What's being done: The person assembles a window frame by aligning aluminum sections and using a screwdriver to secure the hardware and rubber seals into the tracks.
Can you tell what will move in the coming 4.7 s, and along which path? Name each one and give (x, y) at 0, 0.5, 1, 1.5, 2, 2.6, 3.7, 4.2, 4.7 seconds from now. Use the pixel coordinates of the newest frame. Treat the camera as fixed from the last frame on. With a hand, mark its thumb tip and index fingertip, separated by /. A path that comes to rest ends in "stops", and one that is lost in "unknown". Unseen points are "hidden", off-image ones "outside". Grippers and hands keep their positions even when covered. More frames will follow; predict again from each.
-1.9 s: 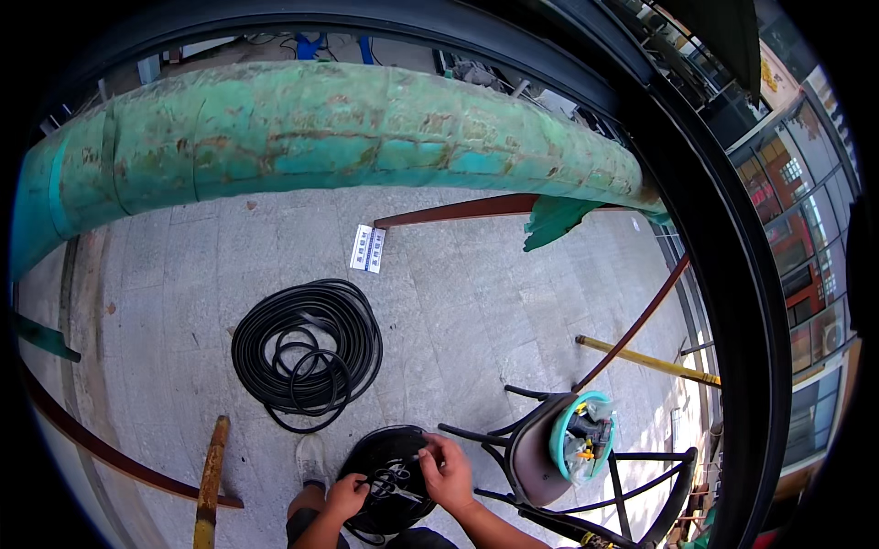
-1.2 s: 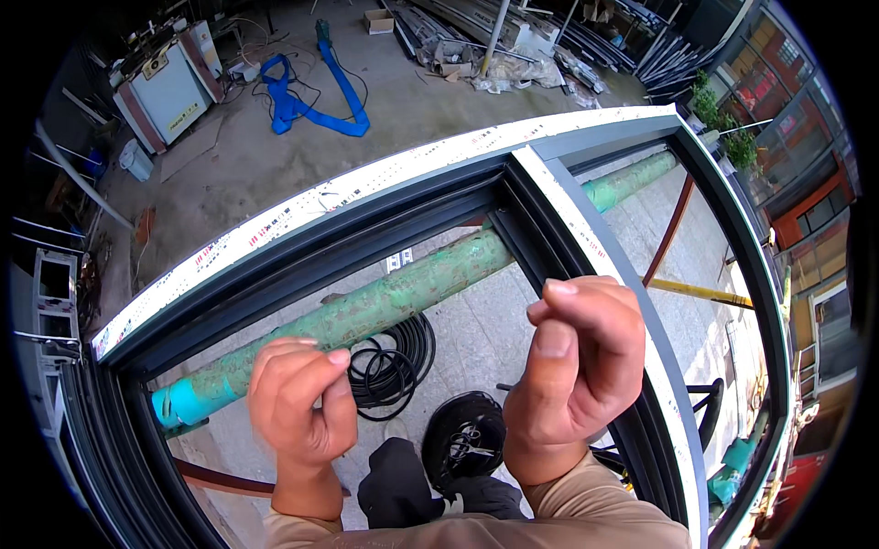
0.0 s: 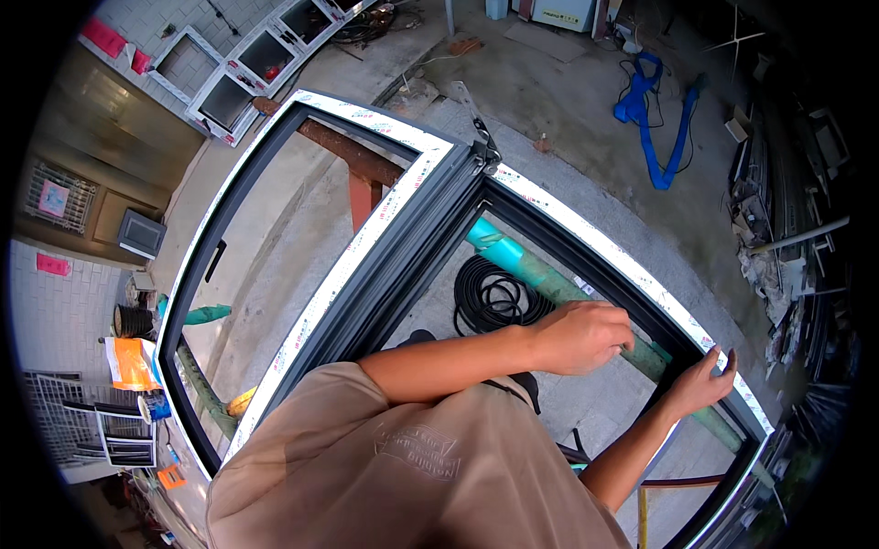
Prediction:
aluminum window sash with white protective film: (336, 281) (336, 281) (354, 282) (355, 283) (347, 292) (328, 345) (352, 318) (338, 341) (367, 349)
left hand: (615, 352)/(624, 345) (266, 260)/(273, 249) (320, 367)/(308, 323) (320, 371)/(314, 331) (320, 373)/(316, 332) (206, 246)/(227, 260) (36, 295)/(39, 267) unknown
right hand: (719, 347)/(733, 352) (561, 161)/(570, 139) (461, 63)/(451, 100) (535, 62)/(497, 105) (535, 60)/(496, 103) (386, 330)/(332, 280) (357, 323)/(354, 320) (353, 322)/(361, 325) (360, 315)/(370, 320)

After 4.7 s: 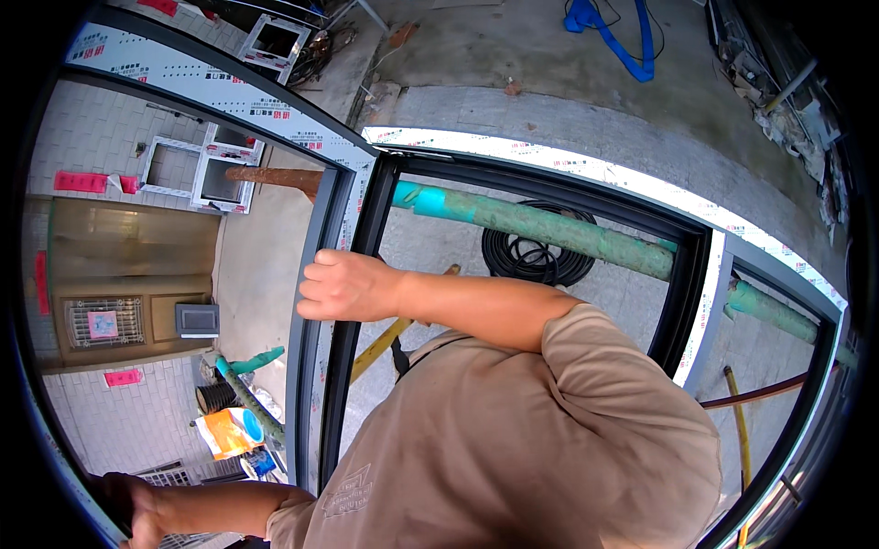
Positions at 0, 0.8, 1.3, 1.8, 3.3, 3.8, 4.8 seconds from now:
aluminum window sash with white protective film: (321, 329) (320, 341) (320, 338) (227, 397) (314, 448) (314, 517) (315, 526)
right hand: (323, 305)/(328, 306) (321, 311)/(327, 310) (329, 309)/(336, 309) (349, 334)/(313, 314) (324, 448)/(292, 440) (256, 547)/(243, 524) (236, 538)/(253, 541)

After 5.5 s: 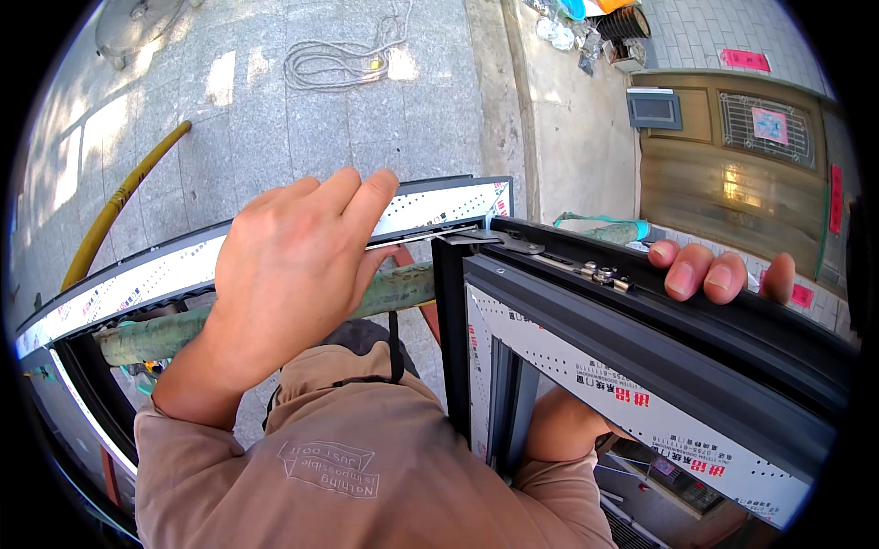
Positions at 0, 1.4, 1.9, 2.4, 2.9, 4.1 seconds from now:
aluminum window sash with white protective film: (488, 377) (487, 365) (489, 374) (479, 397) (484, 418) (495, 427)
left hand: (374, 253)/(385, 190) (361, 261)/(370, 197) (368, 253)/(371, 199) (369, 217)/(352, 170) (367, 195)/(345, 150) (373, 193)/(342, 145)
right hand: (775, 265)/(721, 303) (786, 311)/(751, 241) (769, 386)/(772, 234) (655, 300)/(634, 213) (458, 352)/(543, 267) (468, 363)/(520, 290)

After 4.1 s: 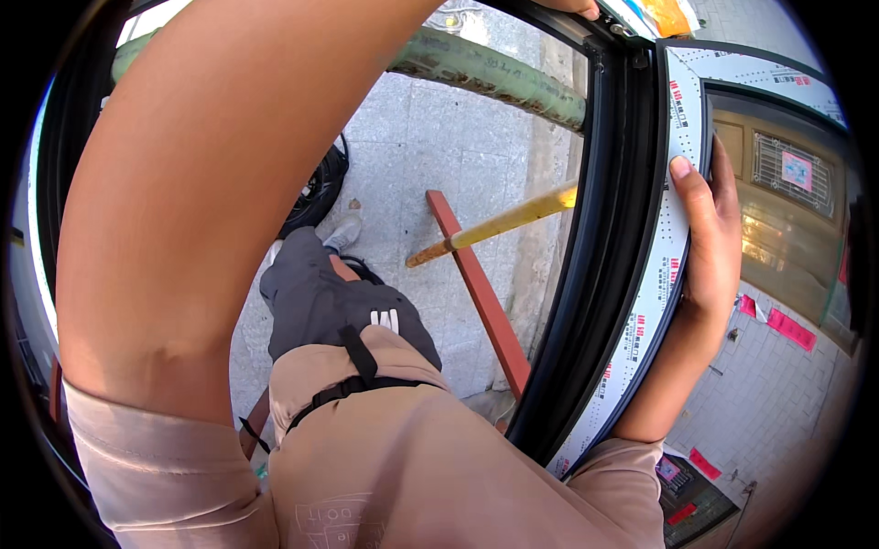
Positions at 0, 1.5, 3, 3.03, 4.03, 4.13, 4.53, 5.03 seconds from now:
aluminum window sash with white protective film: (659, 295) (662, 264) (602, 329) (600, 330) (594, 316) (592, 317) (595, 329) (619, 353)
left hand: (580, 9)/outside (583, 18)/(575, 3) (571, 9)/outside (569, 5)/outside (567, 6)/outside (554, 3)/outside outside outside
right hand: (682, 154)/(688, 132) (681, 153)/(699, 134) (586, 424)/(586, 370) (586, 425)/(586, 370) (567, 456)/(564, 392) (567, 454)/(561, 392) (572, 451)/(563, 385) (636, 216)/(717, 165)

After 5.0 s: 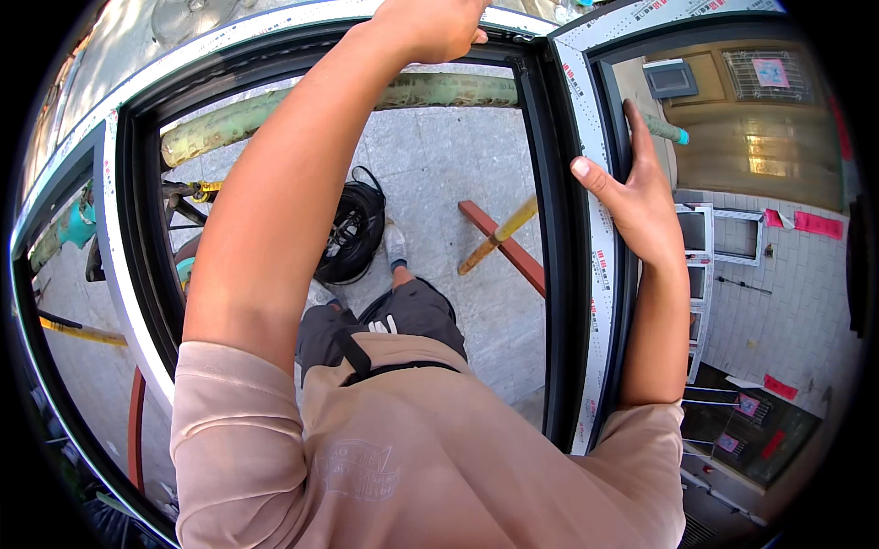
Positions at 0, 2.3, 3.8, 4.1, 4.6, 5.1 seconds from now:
aluminum window sash with white protective film: (604, 261) (703, 171) (579, 257) (580, 244) stops
yellow-handled screwdriver: hidden (206, 302) (403, 158) (420, 146) (453, 174) (475, 137)
left hand: (479, 36)/(464, 18) (213, 301)/(209, 312) (411, 164)/(413, 152) (430, 126)/(442, 142) (463, 166)/(464, 182) (433, 22)/outside
right hand: (571, 165)/(635, 105) (666, 157)/(692, 130) (559, 166)/(626, 99) (472, 275)/(512, 167) (449, 199)/(472, 165) (462, 141)/(473, 133)

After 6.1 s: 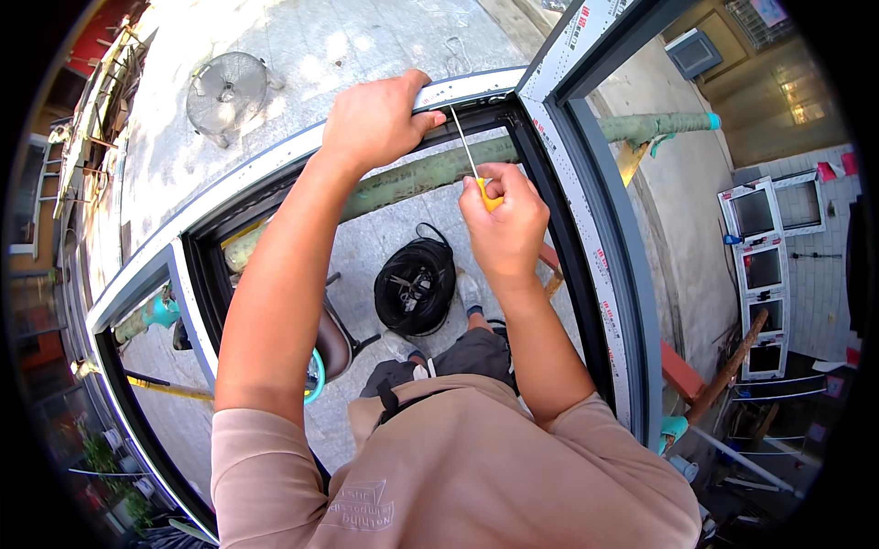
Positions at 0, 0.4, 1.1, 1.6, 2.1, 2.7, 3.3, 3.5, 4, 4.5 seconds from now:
yellow-handled screwdriver: (479, 178) (481, 176) (481, 177) (479, 179) (485, 172) (480, 175) (495, 167) (505, 170) (515, 167) (498, 227)
left hand: (437, 116)/(417, 90) (439, 119)/(417, 92) (436, 119)/(416, 91) (437, 119)/(419, 91) (437, 120)/(413, 94) (440, 122)/(408, 102) (450, 120)/(418, 102) (456, 118)/(426, 102) (463, 116)/(438, 99) (456, 116)/(427, 97)
right hand: (471, 179)/(483, 170) (473, 175)/(475, 172) (477, 173)/(470, 162) (464, 183)/(479, 170) (470, 176)/(476, 167) (473, 179)/(485, 180) (481, 178)/(490, 163) (495, 179)/(503, 167) (495, 172)/(502, 173) (482, 230)/(483, 226)

